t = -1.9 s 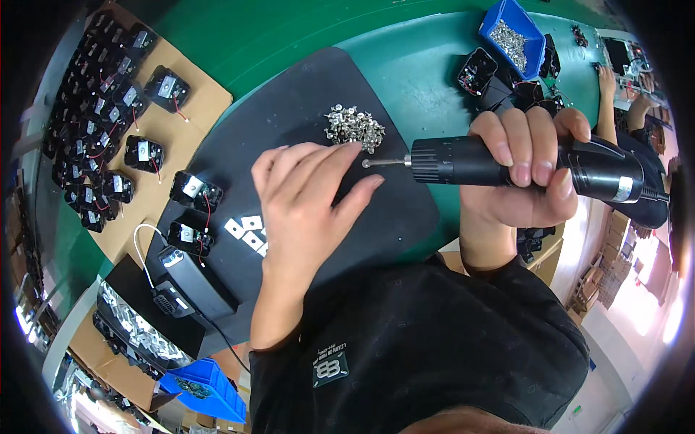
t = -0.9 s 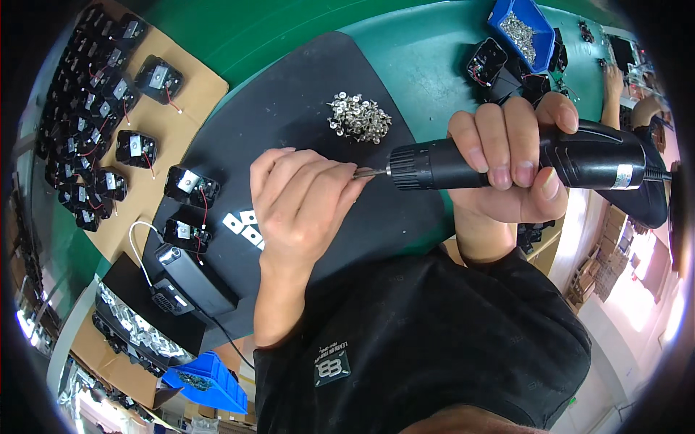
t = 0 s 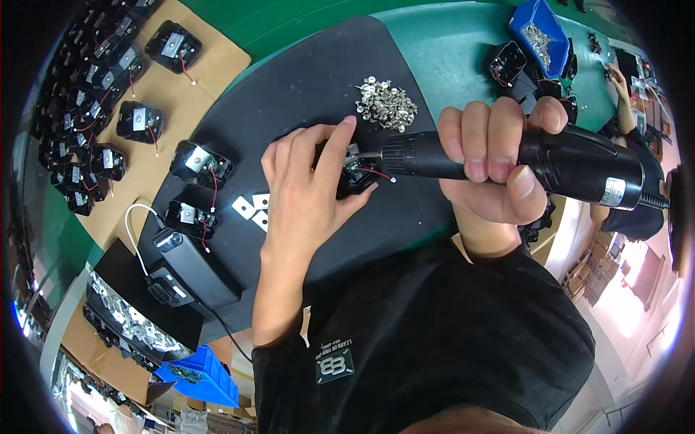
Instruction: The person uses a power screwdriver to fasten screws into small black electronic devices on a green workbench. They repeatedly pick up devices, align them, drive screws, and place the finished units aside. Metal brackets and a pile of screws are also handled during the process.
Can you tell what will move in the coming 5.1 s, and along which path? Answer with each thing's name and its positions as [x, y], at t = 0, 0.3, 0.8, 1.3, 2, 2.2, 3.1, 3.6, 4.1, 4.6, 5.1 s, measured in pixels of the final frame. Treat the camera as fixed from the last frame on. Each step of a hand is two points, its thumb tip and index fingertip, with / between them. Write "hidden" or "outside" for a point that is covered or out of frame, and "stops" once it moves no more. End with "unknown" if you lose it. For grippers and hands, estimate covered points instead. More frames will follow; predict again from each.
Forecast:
black power screwdriver: [516, 161] [504, 158] [504, 181] [512, 190] [569, 151] [554, 107] [569, 151] [577, 165] [581, 166] [581, 163] [570, 157]
black device housing with red wire: [347, 169] [345, 169] [347, 168] [348, 164] [336, 142] [288, 126] [275, 119] stops
black device housing with red wire: hidden hidden hidden hidden hidden hidden outside outside outside outside [353, 147]
small metal bracket: hidden hidden hidden hidden hidden hidden [303, 202] outside outside outside hidden
left hand: [360, 189]/[350, 121] [361, 188]/[353, 121] [359, 183]/[357, 120] [356, 182]/[359, 120] [336, 160]/[332, 89] [286, 147]/[274, 74] [301, 209]/[294, 197] outside outside outside [338, 137]/[340, 104]
right hand: [523, 190]/[556, 102] [500, 189]/[540, 107] [470, 217]/[517, 175] [455, 224]/[509, 188] [613, 213]/[665, 174] [550, 104]/[581, 48] [557, 174]/[580, 124] [544, 183]/[578, 147] [548, 184]/[577, 148] [546, 176]/[575, 141] [560, 178]/[582, 133]

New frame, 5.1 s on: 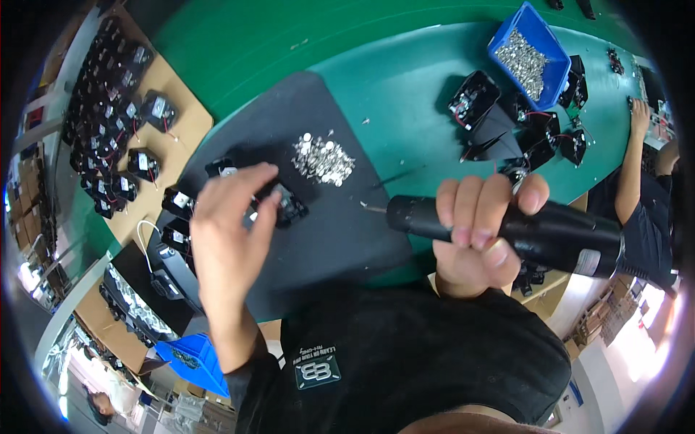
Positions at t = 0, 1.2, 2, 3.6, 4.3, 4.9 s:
black power screwdriver: [505, 228] [375, 323] [363, 317] [377, 293] [360, 283] [360, 276]
black device housing with red wire: [280, 205] [290, 225] [290, 225] [290, 225] [303, 235] [300, 231]
left hand: [270, 195]/[269, 168] [320, 290]/[301, 272] [313, 296]/[298, 272] [311, 252]/[278, 201] [311, 247]/[294, 199] [309, 247]/[299, 198]
right hand: [485, 255]/[534, 194] [401, 382]/[430, 338] [393, 378]/[407, 341] [384, 325]/[417, 288] [360, 306]/[383, 274] [348, 304]/[371, 292]

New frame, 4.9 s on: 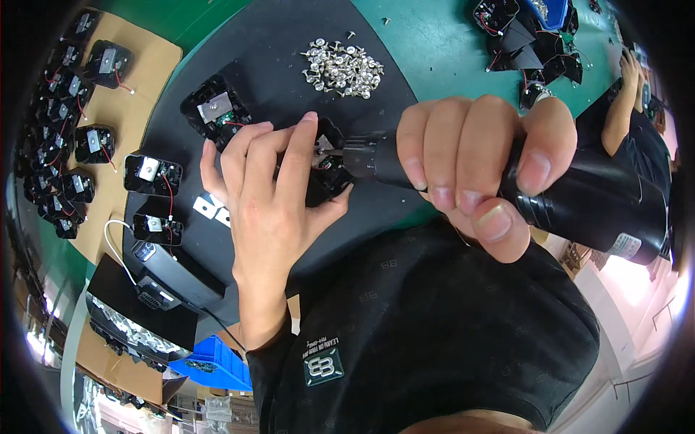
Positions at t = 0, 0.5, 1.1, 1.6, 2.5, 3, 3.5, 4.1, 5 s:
black power screwdriver: [505, 176] [516, 197] [575, 166] [574, 112] [613, 145] [625, 178] [624, 172] [597, 161] [581, 195]
black device housing with red wire: [326, 163] [325, 159] [254, 82] [166, 135] stops
black device housing with red wire: [495, 14] [495, 14] [495, 14] [495, 14] [495, 14] [495, 14] [529, 14] [289, 140] [279, 133]
small metal bracket: [324, 145] [321, 145] [244, 73] [162, 127] stops
small metal bracket: [265, 164] [265, 164] [265, 164] [265, 164] [267, 171] [505, 16] [489, 9] [279, 131] [283, 130]
left hand: [329, 189]/[315, 122] [332, 183]/[317, 118] [262, 112]/[227, 42] [191, 158]/[122, 113] [255, 177]/[253, 161] [485, 10]/outside [483, 5]/outside [270, 132]/[246, 97] [368, 183]/[373, 166]
right hand: [477, 228]/[545, 189] [439, 229]/[516, 178] [611, 212]/[643, 163] [585, 107]/[612, 74] [640, 178]/[654, 147] [625, 214]/[648, 179] [624, 219]/[648, 179] [628, 212]/[648, 148] [623, 274]/[658, 193]

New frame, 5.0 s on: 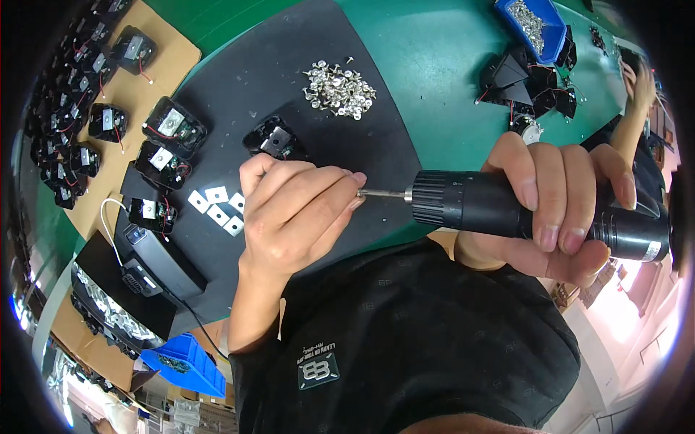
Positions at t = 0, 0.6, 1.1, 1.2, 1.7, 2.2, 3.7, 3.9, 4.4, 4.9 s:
black power screwdriver: [543, 209] [523, 209] [440, 155] [425, 145] [381, 162] [458, 202] [537, 82] [577, 118] [601, 143] [595, 134]
black device housing with red wire: [274, 142] [274, 142] [296, 156] [293, 154] [290, 153] [248, 189] hidden hidden hidden hidden
small metal bracket: [276, 140] [276, 140] [290, 141] [290, 140] [262, 159] [235, 179] hidden hidden hidden hidden
small metal bracket: hidden hidden hidden hidden hidden hidden [245, 201] [258, 152] outside outside
left hand: [349, 198]/[354, 181] [323, 201]/[264, 119] [304, 176]/[287, 113] [301, 177]/[286, 113] [304, 178]/[294, 111] [263, 207]/[225, 149] [247, 203]/[238, 195] [247, 163]/[246, 149] outside outside
right hand: [591, 286]/[628, 203] [560, 291]/[611, 211] [445, 232]/[522, 121] [428, 221]/[502, 108] [371, 224]/[436, 168] [534, 308]/[624, 225] [505, 57]/[549, 21] [577, 131]/[603, 73] [585, 148]/[602, 115] [575, 137]/[605, 103]

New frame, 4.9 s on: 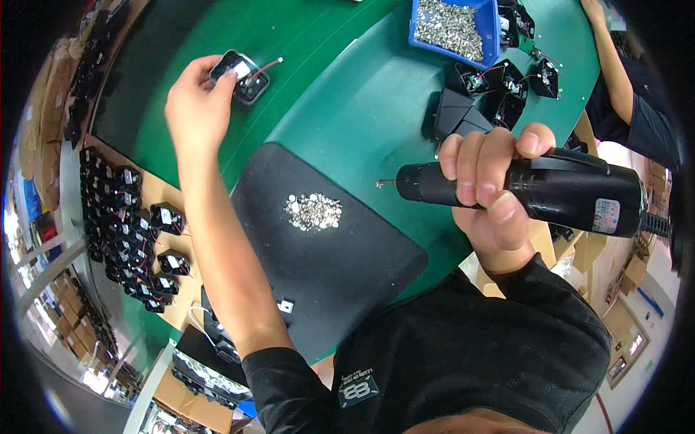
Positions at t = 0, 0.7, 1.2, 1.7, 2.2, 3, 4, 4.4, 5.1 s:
black power screwdriver: [519, 189] [434, 302] [416, 331] [412, 328] [402, 326] [376, 309] [358, 361] [368, 320] [364, 203]
black device housing with red wire: [241, 78] [317, 264] [317, 264] [317, 264] [317, 264] [334, 264] [326, 328] [320, 331] [289, 327]
small metal bracket: [241, 71] [282, 177] [320, 262] [320, 262] [320, 262] [328, 252] [323, 323] [318, 324] [284, 323]
left hand: [232, 76]/[223, 66] [359, 275]/[330, 258] [350, 278]/[337, 273] [349, 279]/[335, 273] [347, 276]/[337, 273] [347, 272]/[313, 235] [348, 339]/[304, 305] [329, 343]/[304, 309] [309, 338]/[260, 309]
right hand: [491, 206]/[533, 130] [473, 346]/[501, 288] [451, 376]/[466, 339] [447, 375]/[460, 339] [429, 365]/[436, 327] [370, 326]/[376, 287] [375, 394]/[366, 394] [403, 363]/[388, 347] [369, 194]/[348, 135]

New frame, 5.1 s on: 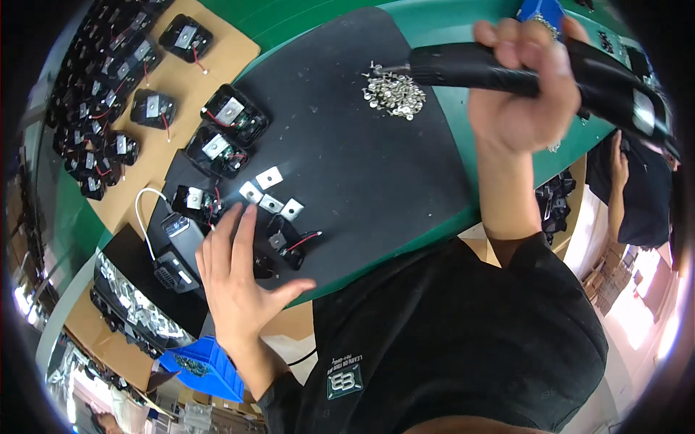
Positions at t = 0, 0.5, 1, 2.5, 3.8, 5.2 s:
black power screwdriver: [538, 74] [570, 118] [584, 130] [568, 128] [580, 159] [533, 115]
black device housing with red wire: hidden hidden outside [338, 118] [335, 109] [346, 131]
small metal bracket: [269, 178] [269, 178] [404, 4] [329, 111] [339, 109] [339, 117]
left hand: [302, 271]/[251, 209] [267, 189]/[259, 175] [388, 13]/[379, 6] [315, 109]/[305, 79] [417, 166]/[408, 150] [348, 154]/[328, 83]
right hand: [560, 66]/[570, 24] [584, 116]/[597, 66] [555, 152]/[566, 106] [564, 139]/[571, 93] [615, 182]/[622, 127] [539, 139]/[570, 66]

